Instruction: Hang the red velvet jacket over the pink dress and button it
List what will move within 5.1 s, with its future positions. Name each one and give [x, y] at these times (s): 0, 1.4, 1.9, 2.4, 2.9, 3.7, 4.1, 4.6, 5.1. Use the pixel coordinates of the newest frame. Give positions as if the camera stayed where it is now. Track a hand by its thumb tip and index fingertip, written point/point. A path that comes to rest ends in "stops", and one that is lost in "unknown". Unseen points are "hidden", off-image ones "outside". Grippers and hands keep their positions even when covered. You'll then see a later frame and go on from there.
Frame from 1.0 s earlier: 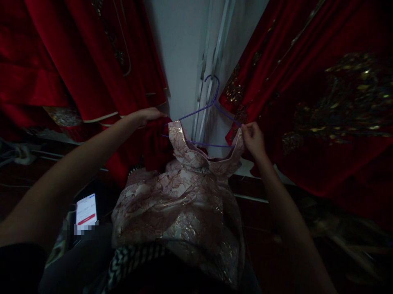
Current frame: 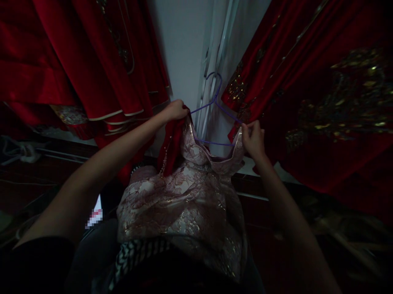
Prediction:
red velvet jacket: [171, 144] [174, 139] [173, 138] [173, 142] [206, 130] [212, 130] [210, 127] [208, 125] [207, 128]
pink brocade dress: [190, 198] hidden hidden [187, 197] [188, 199] [187, 210] stops
purple plastic hanger: [212, 115] hidden hidden [209, 117] [209, 116] [214, 106] stops
right hand: [244, 126]/[245, 128] [210, 131]/[204, 132] [208, 130]/[203, 128] [207, 137]/[208, 135] [248, 121]/[245, 116] [228, 130]/[229, 129] [218, 134]/[220, 136] [215, 134]/[217, 137] [223, 135]/[225, 131]

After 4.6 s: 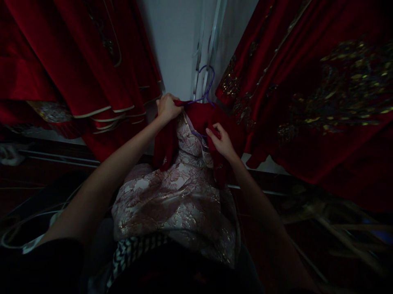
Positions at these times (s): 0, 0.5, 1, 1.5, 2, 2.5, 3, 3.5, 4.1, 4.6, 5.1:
red velvet jacket: [201, 121] [200, 124] [197, 141] [198, 140] [197, 139] stops
left hand: [183, 107]/[179, 106] [173, 128]/[171, 123] [194, 141]/[196, 134] [192, 145]/[188, 142] [196, 143]/[195, 143] [197, 144]/[197, 146] [202, 144]/[206, 146] [201, 155]/[202, 159] [204, 155]/[205, 155] [185, 148]/[177, 142] [181, 149]/[178, 145]
right hand: [208, 130]/[211, 133] [216, 131]/[219, 126] [199, 137]/[199, 133] [198, 142]/[197, 135] [201, 141]/[197, 135] [200, 142]/[200, 133] [209, 159]/[214, 154] [214, 157]/[215, 154] [207, 161]/[210, 155] [209, 167]/[212, 160] [209, 149]/[210, 146]

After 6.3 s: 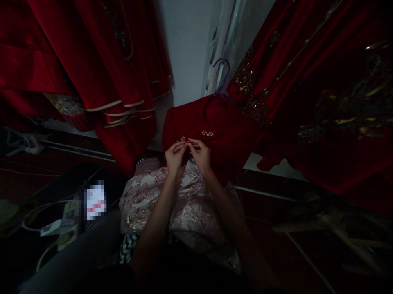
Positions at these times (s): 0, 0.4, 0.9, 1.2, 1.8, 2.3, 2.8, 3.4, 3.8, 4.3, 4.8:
left hand: [186, 146]/[185, 143] [186, 147]/[186, 143] [186, 147]/[186, 145] [184, 158]/[184, 155] [188, 153]/[182, 152] [195, 167]/[195, 160] [197, 165]/[193, 161] [197, 162]/[196, 162] [200, 164]/[197, 161] [199, 166]/[194, 161] [199, 166]/[198, 163]
right hand: [190, 144]/[188, 140] [191, 144]/[188, 140] [189, 149]/[195, 145] [208, 165]/[208, 162] [205, 163]/[207, 161] [212, 158]/[210, 153] [201, 160]/[199, 157] [201, 159]/[200, 156] [204, 166]/[203, 158] [212, 161]/[210, 157] [203, 167]/[204, 163]

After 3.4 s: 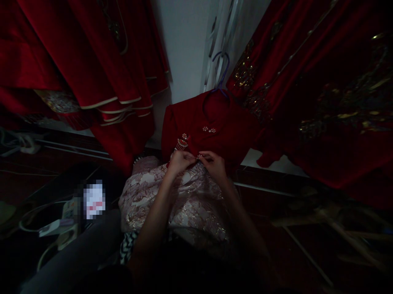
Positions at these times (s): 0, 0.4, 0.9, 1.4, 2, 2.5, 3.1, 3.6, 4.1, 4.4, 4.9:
red velvet jacket: [208, 131] [208, 131] [209, 131] [208, 131] [210, 130] [209, 131] [211, 132] [211, 132] [213, 137] stops
left hand: [196, 159]/[195, 159] [199, 161]/[197, 158] [198, 163]/[193, 158] [199, 163]/[197, 160] [202, 160]/[196, 160] [199, 165]/[193, 162] [188, 142]/[190, 143] [194, 142]/[191, 144] [214, 136]/[212, 128] [213, 131]/[211, 128] [214, 131]/[214, 129]
right hand: [201, 157]/[200, 153] [203, 163]/[203, 155] [212, 158]/[210, 154] [202, 164]/[203, 160] [202, 161]/[201, 158] [201, 162]/[200, 159] [209, 167]/[207, 165] [209, 168]/[207, 166] [224, 176]/[223, 175] [225, 175]/[225, 173] [229, 175]/[225, 170]

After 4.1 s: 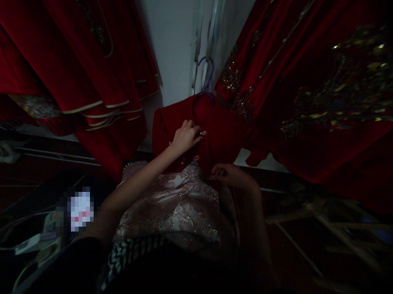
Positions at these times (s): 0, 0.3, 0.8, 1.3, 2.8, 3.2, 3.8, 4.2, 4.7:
red velvet jacket: [199, 139] [201, 140] [202, 140] [202, 137] [155, 156] stops
pink brocade dress: [179, 204] [179, 204] [179, 204] [179, 204] [183, 192] [185, 193] [182, 199] stops
left hand: [203, 137]/[201, 130] [202, 133]/[200, 130] [203, 133]/[203, 131] [201, 128]/[204, 124] [163, 123]/[166, 119] [173, 111]/[170, 118] [170, 139]/[160, 144] [207, 148]/[205, 147] [199, 147]/[198, 148]
right hand: [213, 177]/[213, 176] [215, 176]/[215, 174] [218, 175]/[215, 171] [213, 138]/[211, 129] [245, 122]/[243, 122] [246, 124]/[243, 122] [236, 145]/[235, 146] [241, 150]/[239, 150] [258, 140]/[254, 140]

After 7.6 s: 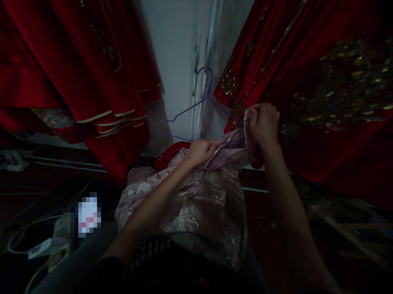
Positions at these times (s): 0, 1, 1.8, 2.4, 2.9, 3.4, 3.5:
red velvet jacket: [168, 156] [168, 156] [168, 156] [165, 159] [160, 155] [149, 149] [150, 144]
left hand: [219, 143]/[215, 149] [160, 128]/[160, 129] [169, 118]/[170, 116] [176, 150]/[172, 149] unknown
right hand: [256, 110]/[252, 110] [241, 114]/[240, 115] [235, 117]/[234, 119] stops

